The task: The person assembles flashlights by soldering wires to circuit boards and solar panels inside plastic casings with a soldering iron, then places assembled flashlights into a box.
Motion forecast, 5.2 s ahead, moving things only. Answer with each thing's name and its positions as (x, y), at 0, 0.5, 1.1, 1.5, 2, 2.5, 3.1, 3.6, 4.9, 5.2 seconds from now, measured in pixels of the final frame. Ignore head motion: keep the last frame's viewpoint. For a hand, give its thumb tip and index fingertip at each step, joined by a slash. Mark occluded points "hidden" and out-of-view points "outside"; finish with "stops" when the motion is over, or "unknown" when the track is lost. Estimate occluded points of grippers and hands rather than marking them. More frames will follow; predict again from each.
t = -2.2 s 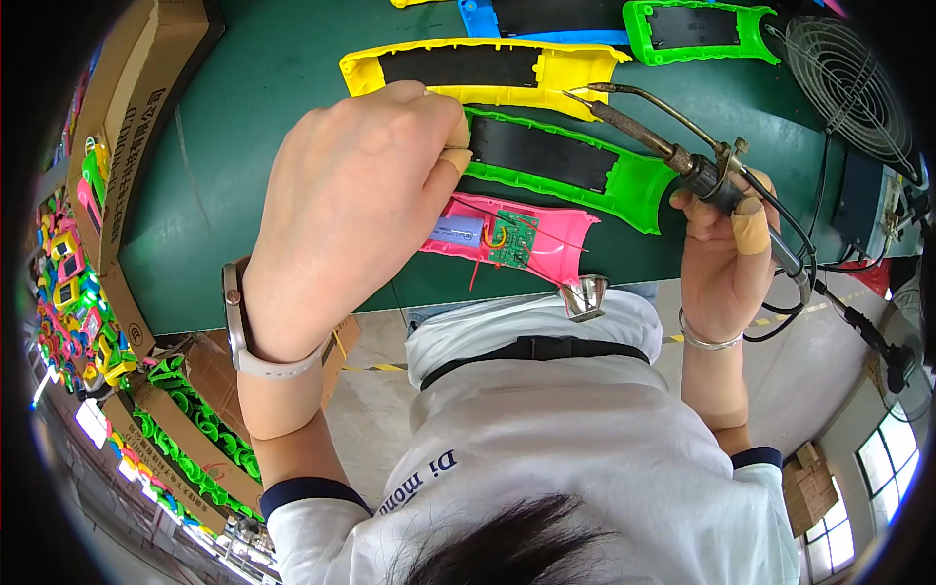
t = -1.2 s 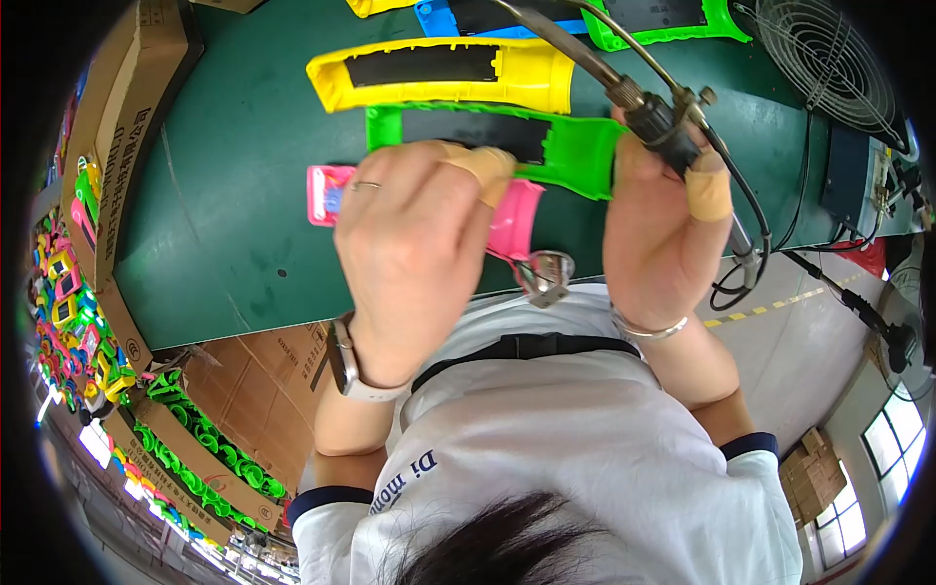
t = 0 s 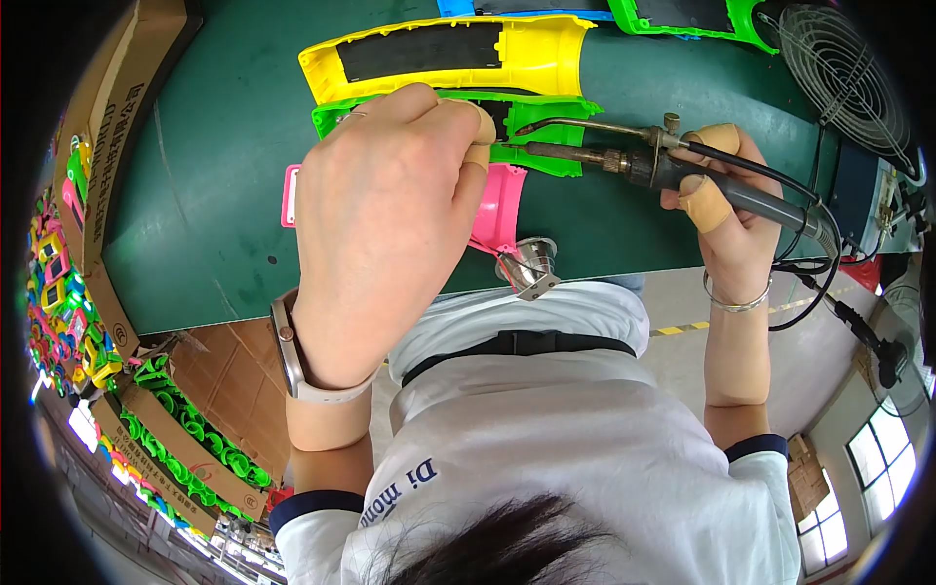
soldering iron with solder feed tube: (661, 171) (656, 167) (659, 179) (708, 172) (710, 178) (678, 193) (639, 184) (629, 183) (708, 177) (708, 178)
left hand: (458, 145)/(464, 136) (461, 147)/(466, 137) (459, 149)/(465, 140) (465, 148)/(467, 140) (461, 149)/(466, 136) (447, 154)/(443, 144) stops
right hand: (678, 184)/(675, 152) (669, 179)/(667, 148) (675, 195)/(670, 163) (741, 190)/(720, 153) (745, 200)/(719, 163) (707, 209)/(706, 170) (649, 203)/(654, 167) (637, 201)/(645, 165) (751, 192)/(723, 156) (751, 193)/(726, 156)

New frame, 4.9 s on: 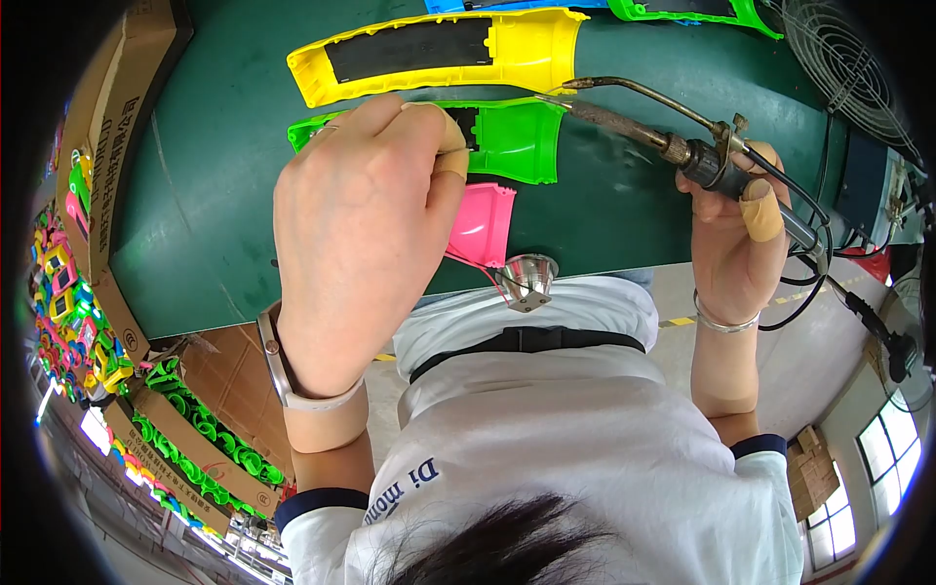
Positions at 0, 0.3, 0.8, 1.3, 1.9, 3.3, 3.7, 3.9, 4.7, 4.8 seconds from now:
soldering iron with solder feed tube: (712, 168) (713, 169) (727, 182) (715, 219) (667, 234) (677, 219) (686, 212) (692, 209) (717, 200) (702, 202)
green casing half with solar panel: (430, 136) (430, 136) (430, 136) (462, 85) stops
pink casing half with battery and circuit board: (401, 218) (401, 218) (402, 220) (453, 160) (453, 160) (454, 159) (455, 159) (458, 159) (451, 164) (451, 164)
yellow casing half with solar panel: (433, 53) (433, 53) (433, 53) (465, 29) stops
left hand: (433, 155)/(430, 148) (435, 155)/(431, 148) (357, 247)/(341, 224) (445, 224)/(476, 216) (453, 203)/(449, 180) (449, 190)/(447, 182) (449, 189)/(455, 180) (446, 174)/(450, 166) (389, 265)/(402, 259) (414, 240)/(426, 225)
right hand: (758, 183)/(728, 146) (757, 185)/(731, 146) (769, 208)/(743, 169) (756, 251)/(734, 206) (698, 255)/(700, 211) (716, 237)/(702, 202) (729, 232)/(709, 196) (736, 231)/(715, 195) (757, 230)/(728, 186) (746, 227)/(717, 187)

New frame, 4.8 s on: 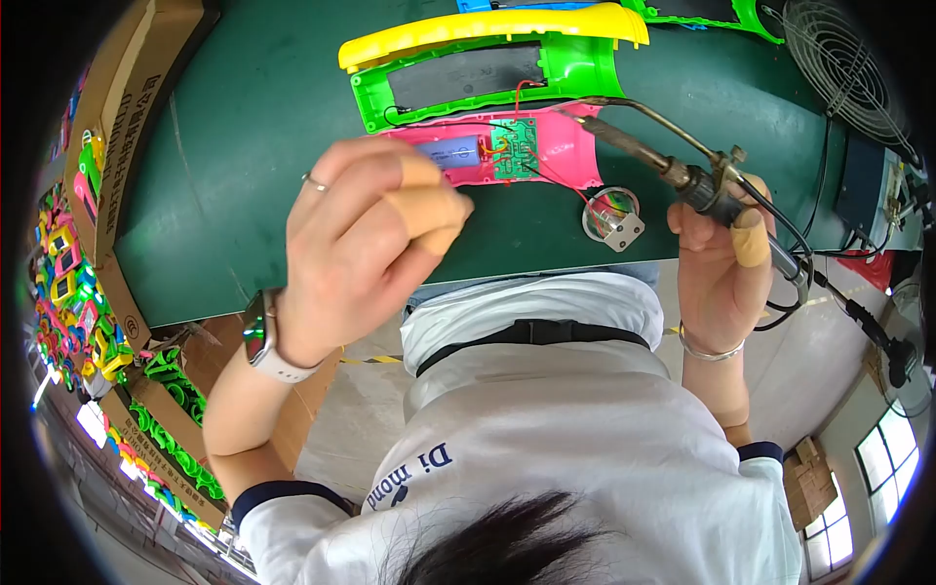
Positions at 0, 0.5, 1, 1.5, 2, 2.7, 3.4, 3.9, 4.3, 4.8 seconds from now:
soldering iron with solder feed tube: (709, 195) (698, 189) (678, 192) (681, 199) (738, 187) (777, 183) (783, 177) (766, 147) (798, 156) (803, 160)
green casing half with solar panel: (483, 79) (483, 79) (483, 79) (483, 79) (483, 79) (495, 98) (485, 172) (55, 191) (88, 165) (96, 157)
pink casing half with battery and circuit board: (475, 151) (485, 149) (483, 147) (484, 148) (484, 147) (482, 178) (471, 221) (74, 160) (106, 153) (113, 138)
left hand: (434, 223)/(450, 205) (455, 190)/(493, 171) (454, 186)/(493, 166) (459, 187)/(492, 165) (462, 188)/(494, 165) (446, 92)/(445, 57) (450, 247)/(479, 147) (83, 212)/(55, 221) (100, 151)/(86, 173) unknown
right hand: (751, 218)/(723, 180) (732, 193)/(710, 166) (707, 190)/(691, 165) (708, 197)/(694, 177) (781, 203)/(750, 169) (816, 213)/(795, 180) (818, 207)/(792, 171) (805, 181)/(776, 156) (826, 184)/(801, 157) (827, 187)/(811, 142)

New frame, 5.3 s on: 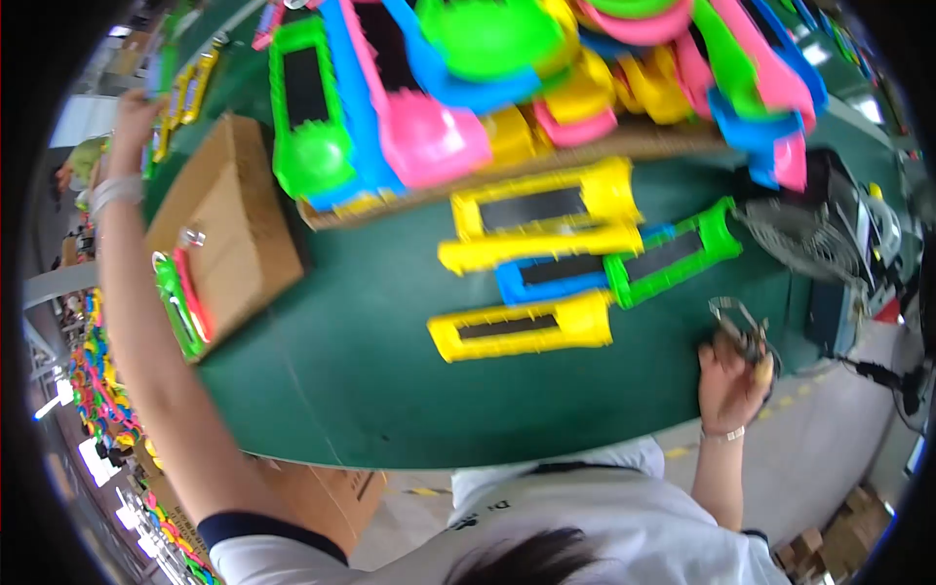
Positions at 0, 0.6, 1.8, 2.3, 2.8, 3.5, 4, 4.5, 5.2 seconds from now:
soldering iron with solder feed tube: (747, 344) (748, 347) (668, 389) (632, 387) (630, 387) (696, 372) (713, 363) (704, 376) (610, 384)
yellow casing half with solar panel: (521, 328) (521, 328) (515, 374) (513, 374) (513, 374) (513, 374) (513, 374) (513, 374) (525, 384)
green casing half with battery and circuit board: (162, 66) (514, 419) (497, 418) stops
left hand: (164, 101)/(152, 100) (447, 435)/(466, 411) (515, 385)/(515, 380) (513, 384)/(512, 379) (510, 384)/(510, 378) (512, 382)/(511, 379) (523, 397)/(521, 386) (534, 443)/(533, 440) (457, 388)/(460, 377)
right hand: (770, 361)/(758, 327) (771, 362)/(750, 352) (688, 394)/(685, 371) (644, 397)/(652, 376) (644, 397)/(647, 373) (726, 383)/(702, 364) (747, 380)/(721, 358) (736, 392)/(711, 373) (634, 394)/(631, 369)

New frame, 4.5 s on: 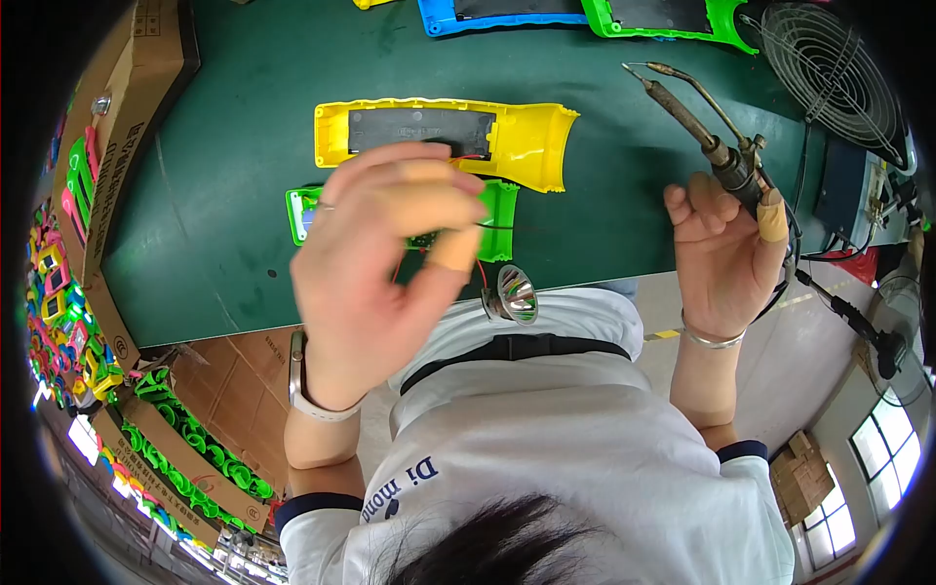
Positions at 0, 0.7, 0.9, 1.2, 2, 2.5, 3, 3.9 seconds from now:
soldering iron with solder feed tube: (736, 174) (599, 137) (582, 143) (570, 142) (521, 147) (514, 145) (632, 141) (658, 154)
yellow casing half with solar panel: (442, 137) (454, 140) (469, 142) stops
left hand: (466, 232)/(463, 216) (346, 158)/(349, 137) (346, 153)/(353, 137) (346, 144)/(354, 132) (340, 138)/(341, 137) (346, 135)/(340, 137) (349, 133)/(343, 137) (326, 198)/(335, 167)
right hand: (780, 209)/(747, 169) (648, 146)/(634, 119) (633, 144)/(623, 122) (614, 137)/(607, 121) (551, 151)/(548, 127) (552, 135)/(541, 125) (680, 136)/(653, 121) (706, 152)/(671, 135)

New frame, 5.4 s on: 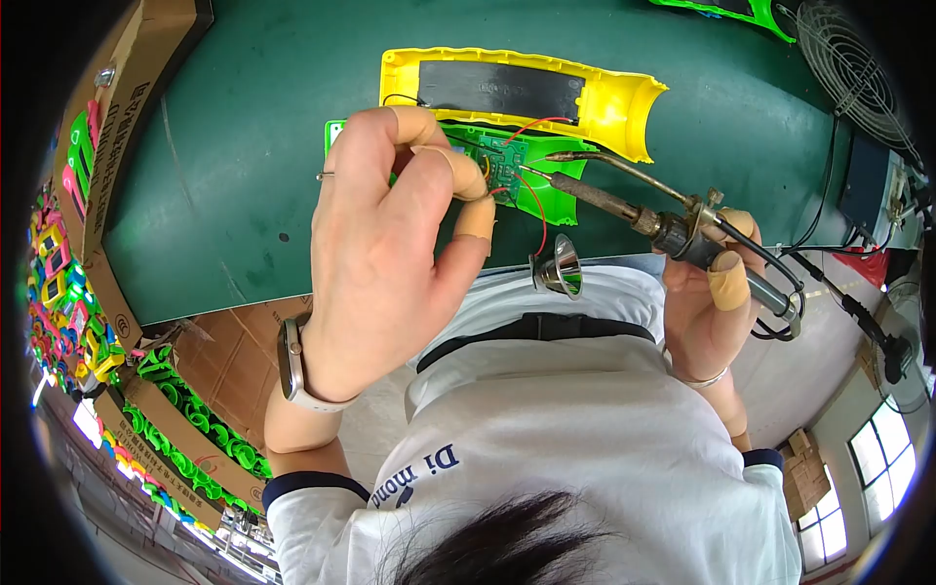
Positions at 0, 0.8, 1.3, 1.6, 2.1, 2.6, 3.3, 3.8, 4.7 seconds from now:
soldering iron with solder feed tube: (684, 240) (643, 237) (664, 238) (707, 207) (718, 196) (730, 183) (719, 187) (708, 203) (657, 219)
right hand: (725, 252)/(708, 218) (670, 250)/(668, 222) (695, 247)/(688, 218) (749, 230)/(724, 196) (765, 217)/(731, 181) (779, 212)/(742, 169) (769, 212)/(733, 176) (754, 212)/(725, 175) (685, 235)/(679, 207)

